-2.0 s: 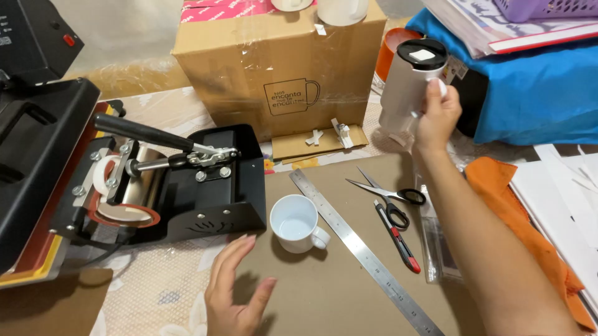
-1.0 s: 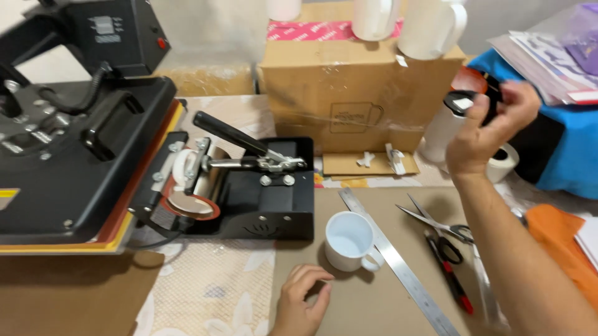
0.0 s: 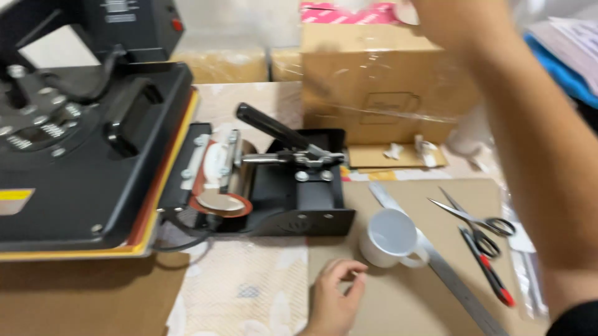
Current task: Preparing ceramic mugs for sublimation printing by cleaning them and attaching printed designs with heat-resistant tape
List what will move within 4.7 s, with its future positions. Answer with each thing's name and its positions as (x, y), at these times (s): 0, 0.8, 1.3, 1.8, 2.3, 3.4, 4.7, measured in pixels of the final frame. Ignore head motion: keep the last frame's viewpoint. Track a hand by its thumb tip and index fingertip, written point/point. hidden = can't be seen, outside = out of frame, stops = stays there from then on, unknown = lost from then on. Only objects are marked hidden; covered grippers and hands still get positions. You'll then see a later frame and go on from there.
white ceramic mug: (390, 239) (390, 239) (425, 218) (464, 192) stops
white ceramic mug: (406, 11) outside (367, 314) (380, 281) (374, 280) (407, 304) outside
orange cloth: outside outside outside outside outside (505, 293) outside
left hand: (360, 276)/(364, 271) outside (350, 333)/(328, 331) (366, 304)/(342, 304) (352, 295)/(336, 302) (396, 331)/(383, 308) outside
right hand: outside/(443, 32) (468, 317)/(451, 291) (440, 234)/(438, 248) (453, 210)/(461, 188) outside (479, 328)/(475, 311) (428, 293)/(411, 275)

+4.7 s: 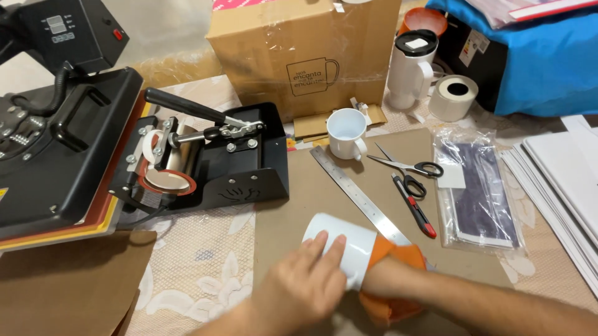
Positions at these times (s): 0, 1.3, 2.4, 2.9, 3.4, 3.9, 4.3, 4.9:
white ceramic mug: (340, 248) (299, 240) (320, 224) (276, 193) (295, 227) (300, 191) (306, 205) (363, 136)
orange cloth: (392, 278) (454, 194) (364, 209) (338, 231) (351, 221) (280, 234) (317, 219) (348, 180)
left hand: (340, 279)/(329, 281) (286, 256)/(273, 263) (311, 275)/(304, 280) (272, 236)/(275, 228) (303, 261)/(279, 266) (299, 252)/(290, 237) (293, 239)/(284, 238) (259, 228)/(263, 199)
right hand: (376, 240)/(363, 227) (519, 190)/(482, 134) (369, 230)/(349, 247) (365, 229)/(339, 189) (372, 300)/(354, 254) (308, 287)/(289, 254) (336, 262)/(301, 239) (369, 176)/(376, 166)

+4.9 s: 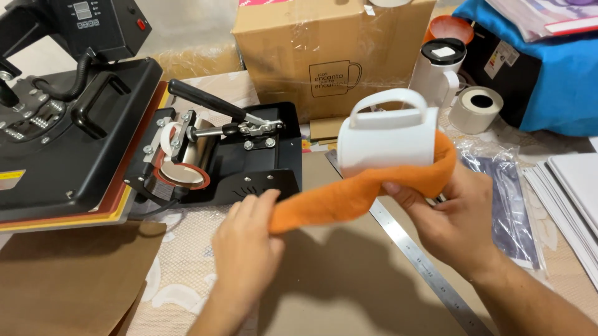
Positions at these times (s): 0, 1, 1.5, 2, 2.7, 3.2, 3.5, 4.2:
white ceramic mug: (388, 142) (356, 144) (347, 154) (341, 161) (395, 172) (392, 203) (394, 179) (379, 141)
orange cloth: (374, 187) (304, 160) (372, 161) (326, 190) (377, 217) (321, 228) (328, 222) (367, 194)
left hand: (271, 227)/(276, 198) (332, 158)/(313, 128) unknown
right hand: (391, 183)/(399, 174) (352, 208)/(338, 194) (361, 202)/(358, 208) (359, 204)/(336, 181) (399, 228)/(408, 230) (400, 203)/(377, 196) (417, 236)/(400, 203) (402, 195)/(382, 187)

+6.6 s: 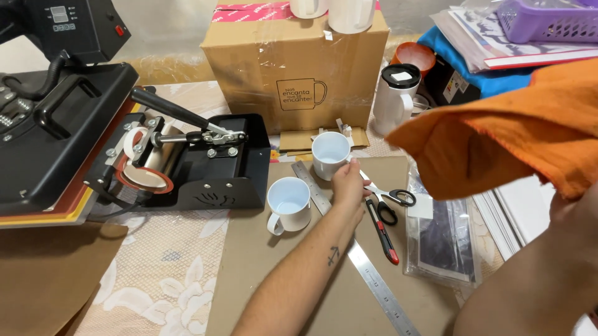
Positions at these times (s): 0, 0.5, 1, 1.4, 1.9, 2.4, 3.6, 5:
white ceramic mug: (331, 155) (329, 160) (298, 213) (325, 245) (304, 193) (275, 166) (368, 194) (272, 220)
white ceramic mug: (289, 204) (289, 204) (289, 204) (289, 204) (289, 204) (289, 204) (289, 204) (311, 222)
orange cloth: hidden (435, 135) (347, 169) (312, 170) (470, 198) (334, 206) hidden (539, 180)
left hand: (352, 159)/(360, 163) (285, 195)/(303, 220) (268, 248)/(288, 242) (270, 253)/(287, 245) (284, 243)/(292, 243) (282, 238)/(273, 251) (328, 242)/(349, 247) (242, 243)/(254, 252)

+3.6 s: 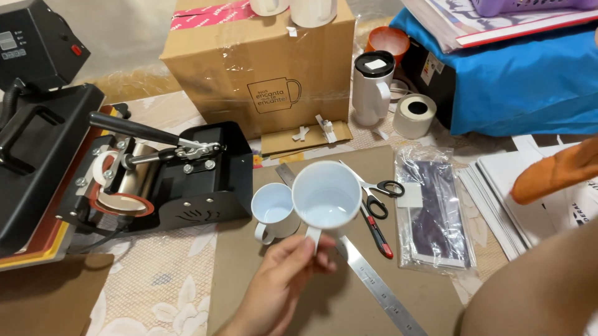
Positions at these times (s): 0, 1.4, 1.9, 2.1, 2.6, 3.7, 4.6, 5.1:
white ceramic mug: (327, 197) (247, 230) (234, 238) stops
white ceramic mug: (275, 211) (294, 223) stops
clear plastic bag with label: (433, 210) (433, 210) (431, 210) (432, 207) (371, 171) (245, 188) (358, 147) (374, 131)
stack of purple printed design sheets: (436, 213) (436, 213) (434, 213) (434, 209) (373, 177) (321, 197) (334, 190) (343, 194)
left hand: (309, 242)/(332, 245) (231, 252)/(243, 259) (227, 251)/(229, 246) (220, 260)/(221, 251) (274, 257)/(271, 193) (149, 217)/(149, 208) (384, 43)/(362, 44) outside/(386, 12)

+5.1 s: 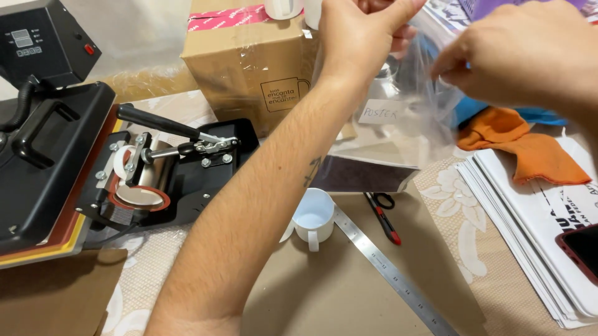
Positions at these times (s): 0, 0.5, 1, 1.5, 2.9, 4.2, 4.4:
clear plastic bag with label: (392, 117) (433, 146) (473, 122) (447, 131) (256, 92) (315, 104) (316, 126)
stack of purple printed design sheets: (364, 175) (399, 174) (379, 84) (357, 106) (374, 209) (367, 218) (367, 218)
left hand: outside/(407, 10) outside/(535, 4) (596, 287)/(587, 274) (333, 113)/(338, 101) (138, 10)/(147, 30) (242, 160)/(259, 144) (240, 153)/(261, 136)
right hand: (459, 61)/(448, 71) (469, 35)/(423, 52) (398, 87)/(470, 18) (388, 119)/(426, 72) (379, 206)/(375, 203) (418, 65)/(400, 51) (430, 106)/(420, 109)

